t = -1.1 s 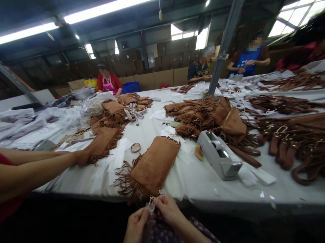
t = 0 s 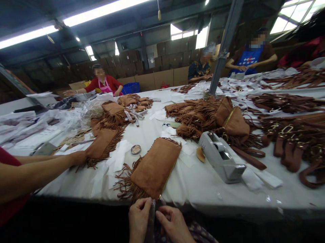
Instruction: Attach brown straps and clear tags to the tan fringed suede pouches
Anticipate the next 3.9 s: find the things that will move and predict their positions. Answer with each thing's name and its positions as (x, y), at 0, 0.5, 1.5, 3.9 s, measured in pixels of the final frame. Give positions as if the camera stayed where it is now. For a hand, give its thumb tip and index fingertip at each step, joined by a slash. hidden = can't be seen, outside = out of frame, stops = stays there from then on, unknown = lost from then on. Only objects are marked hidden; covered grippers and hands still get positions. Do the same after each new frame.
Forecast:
brown strap in clear sleeve: (151, 219) (148, 219) (147, 214) (149, 209)
left hand: (151, 196)/(153, 201) (146, 201)/(151, 214) (148, 210)/(155, 218) unknown
right hand: (156, 209)/(155, 217) (152, 196)/(154, 213) (148, 202)/(152, 215) (148, 194)/(151, 212)

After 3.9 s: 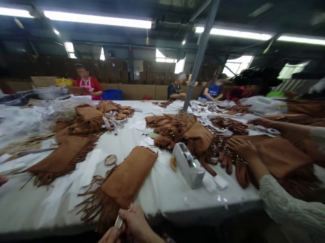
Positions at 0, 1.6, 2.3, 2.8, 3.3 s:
right hand: (119, 206)/(121, 226) (164, 203)/(167, 215) (121, 217)/(126, 228) (123, 221)/(124, 229) (129, 221)/(130, 220)

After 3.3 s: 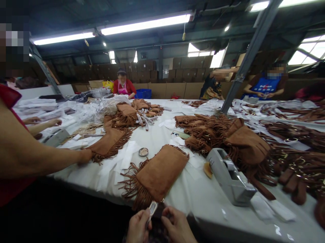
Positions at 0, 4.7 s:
tan fringed suede pouch: (162, 171) (206, 169)
right hand: (162, 214)/(163, 214) (225, 149)/(214, 144)

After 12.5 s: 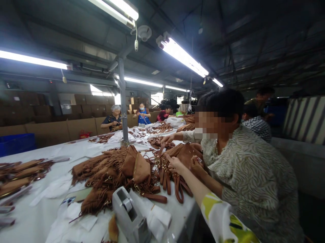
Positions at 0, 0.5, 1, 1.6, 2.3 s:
right hand: (167, 154)/(168, 154) (175, 160)/(171, 168) outside outside outside

